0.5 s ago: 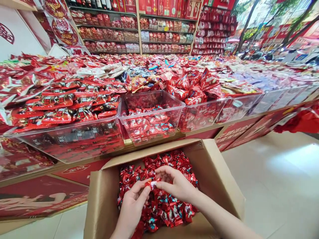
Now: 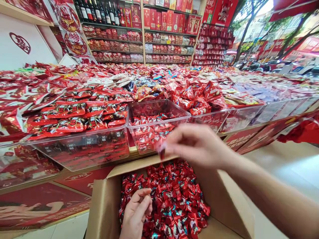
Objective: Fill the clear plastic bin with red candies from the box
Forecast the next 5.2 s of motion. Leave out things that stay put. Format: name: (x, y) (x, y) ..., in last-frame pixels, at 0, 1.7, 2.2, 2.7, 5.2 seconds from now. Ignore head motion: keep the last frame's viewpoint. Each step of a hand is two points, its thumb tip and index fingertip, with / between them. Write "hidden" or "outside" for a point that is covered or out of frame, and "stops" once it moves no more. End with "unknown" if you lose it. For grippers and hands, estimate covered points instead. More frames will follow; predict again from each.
right hand: (165, 151)/(165, 150) (160, 212)/(155, 204) (142, 182)/(137, 180) (127, 167)/(124, 169) unknown

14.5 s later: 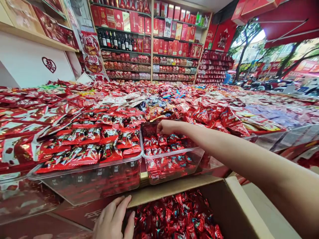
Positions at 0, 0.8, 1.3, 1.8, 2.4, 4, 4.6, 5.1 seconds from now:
red wrapped candy: hidden hidden hidden hidden hidden (171, 128) (145, 129) hidden
left hand: (131, 212)/(129, 197) (132, 213)/(130, 195) (133, 213)/(131, 195) (133, 210)/(130, 195) (135, 209)/(132, 193) (131, 220)/(125, 198) unknown
right hand: (161, 135)/(158, 136) (158, 151)/(157, 150) (159, 152)/(157, 154) (159, 142)/(158, 141) outside (175, 123)/(169, 126) (150, 134)/(148, 133) (149, 128)/(148, 128)

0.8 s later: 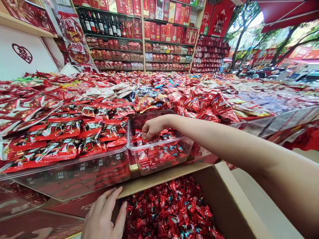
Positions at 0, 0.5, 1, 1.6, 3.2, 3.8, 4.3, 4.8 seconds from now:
red wrapped candy: hidden hidden hidden hidden (158, 117) (134, 121) hidden hidden
left hand: (123, 204)/(121, 187) (124, 204)/(122, 187) (124, 201)/(121, 187) (126, 199)/(123, 184) (122, 210)/(115, 190) unknown
right hand: (148, 143)/(147, 142) (150, 144)/(147, 145) (149, 134)/(148, 133) outside/(171, 228) (161, 112)/(155, 115) (140, 126)/(139, 125) (135, 119)/(135, 120) outside/(169, 233)

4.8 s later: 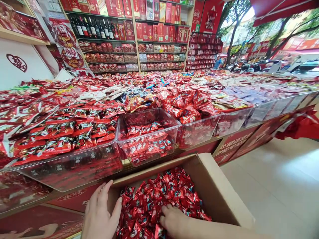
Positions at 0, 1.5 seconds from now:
left hand: (118, 197)/(111, 181) (160, 215)/(155, 200)
right hand: (170, 235)/(162, 220) (167, 210)/(167, 201)

